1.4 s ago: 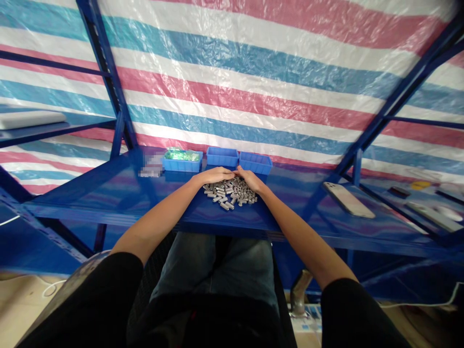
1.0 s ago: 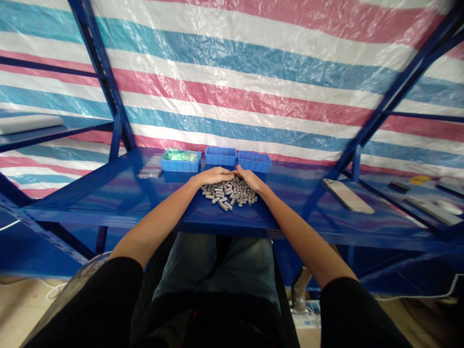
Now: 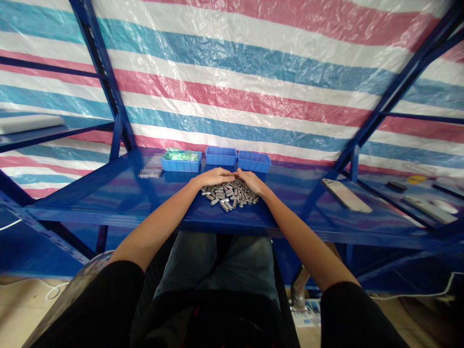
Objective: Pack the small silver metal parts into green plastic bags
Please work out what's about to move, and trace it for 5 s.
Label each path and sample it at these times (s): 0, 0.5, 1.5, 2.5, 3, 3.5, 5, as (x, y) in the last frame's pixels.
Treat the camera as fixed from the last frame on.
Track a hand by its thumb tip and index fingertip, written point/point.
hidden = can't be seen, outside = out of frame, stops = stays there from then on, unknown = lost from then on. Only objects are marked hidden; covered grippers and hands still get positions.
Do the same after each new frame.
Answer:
left hand: (235, 179)/(236, 179) (235, 181)/(238, 180) (236, 186)/(240, 183) (231, 209)/(233, 184) (239, 202)/(241, 182) (241, 194)/(247, 186) (225, 217)/(232, 192)
right hand: (237, 169)/(229, 176) (236, 173)/(229, 179) (238, 176)/(231, 182) (228, 220)/(241, 184) (227, 212)/(244, 181) (216, 210)/(238, 182) (228, 182)/(235, 173)

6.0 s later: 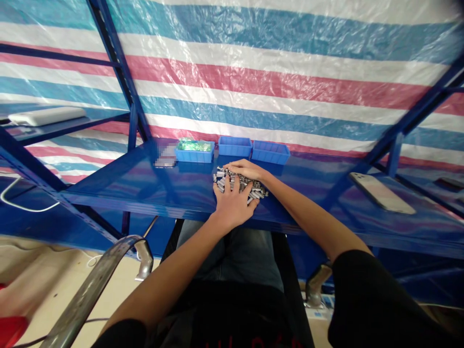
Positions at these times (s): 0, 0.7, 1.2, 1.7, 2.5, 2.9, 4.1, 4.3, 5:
left hand: (260, 200)/(253, 183) (243, 187)/(232, 168) (235, 191)/(237, 179) (248, 221)/(252, 190) (261, 208)/(266, 197) (262, 205)/(265, 196) (233, 161)/(237, 163) (231, 163)/(235, 167) (231, 167)/(234, 171)
right hand: (228, 168)/(222, 168) (248, 175)/(254, 165) (231, 193)/(239, 173) (243, 160)/(248, 155) (224, 158)/(218, 166) (225, 158)/(218, 168) (238, 154)/(227, 159) (237, 157)/(224, 165) (236, 161)/(224, 169)

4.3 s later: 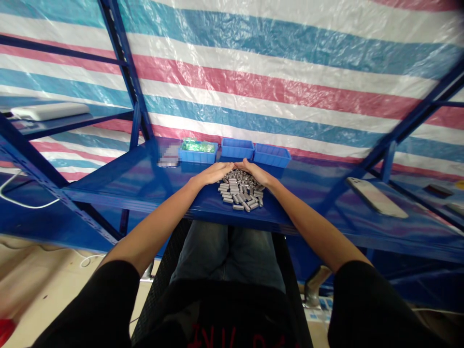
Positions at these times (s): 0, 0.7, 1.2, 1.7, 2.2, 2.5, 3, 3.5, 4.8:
blue plastic bin: (198, 152) (198, 152) (198, 152) (199, 151) (201, 154) (200, 156) (204, 153) (208, 154) (199, 140)
pile of green plastic bags: (198, 146) (198, 146) (198, 146) (201, 145) (204, 149) (199, 151) (205, 152) (214, 158) (219, 171)
left hand: (236, 163)/(239, 167) (235, 167)/(237, 172) (206, 155)/(205, 149) (194, 155)/(190, 146) (198, 159)/(197, 155) (197, 167)/(184, 142) (203, 171)/(187, 138) (197, 172)/(210, 155) (182, 160)/(202, 148)
right hand: (243, 158)/(228, 165) (241, 161)/(228, 169) (258, 178)/(252, 171) (267, 176)/(260, 176) (264, 177)/(258, 180) (263, 178)/(257, 182) stops

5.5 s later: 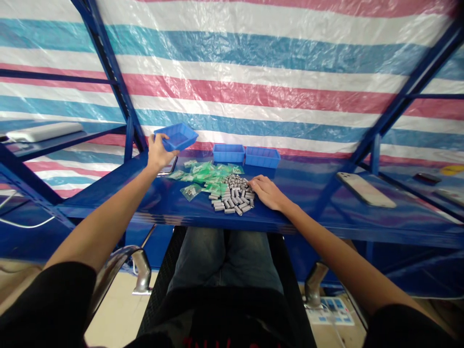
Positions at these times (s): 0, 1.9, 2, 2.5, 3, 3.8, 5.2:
blue plastic bin: (176, 137) (194, 155) stops
small green plastic bag: hidden hidden hidden hidden (168, 174) (229, 188) (227, 197)
left hand: (178, 153)/(169, 139) (170, 168)/(150, 154) (168, 168)/(148, 154) (175, 171)/(168, 166) (163, 170)/(165, 170) (221, 193)/(216, 196) (221, 195)/(219, 190)
right hand: (251, 182)/(247, 189) (249, 185)/(246, 188) (249, 185)/(246, 188) (250, 185)/(246, 189) (251, 185)/(246, 189) (238, 189)/(243, 197) (233, 199)/(240, 200)

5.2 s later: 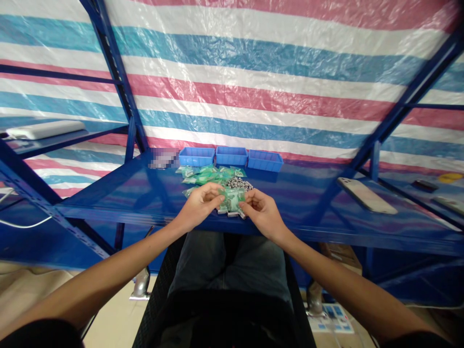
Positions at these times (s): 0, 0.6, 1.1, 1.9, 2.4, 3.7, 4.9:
small green plastic bag: (232, 199) (206, 150) hidden hidden hidden hidden hidden
small green plastic bag: hidden hidden hidden hidden hidden (232, 189) (245, 187)
left hand: (226, 197)/(224, 192) (202, 152)/(202, 152) (205, 162)/(206, 157) (200, 160)/(204, 160) (203, 162)/(206, 160) (226, 187)/(220, 190) (240, 228)/(238, 224)
right hand: (239, 201)/(245, 203) (245, 194)/(243, 192) (249, 193)/(247, 190) (239, 158)/(242, 161) (244, 162)/(244, 165) (244, 201)/(241, 199) (253, 187)/(255, 190)

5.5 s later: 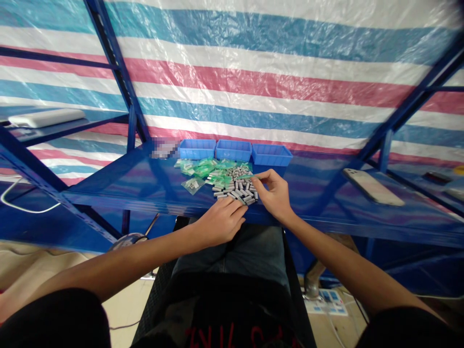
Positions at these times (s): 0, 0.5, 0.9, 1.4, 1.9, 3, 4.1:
small green plastic bag: (244, 177) (248, 177) (232, 191) (233, 196) (236, 192) (232, 192) (206, 165)
left hand: (244, 220)/(249, 208) (232, 189)/(240, 194) (229, 186)/(228, 184) (227, 182)/(232, 186) (233, 192)/(228, 191) (229, 194)/(232, 190) (208, 164)/(206, 159)
right hand: (254, 179)/(255, 181) (256, 188)/(257, 179) (244, 201)/(244, 175) (248, 199)/(242, 199) (239, 195)/(243, 196) (242, 195)/(242, 195) (245, 189)/(243, 193)

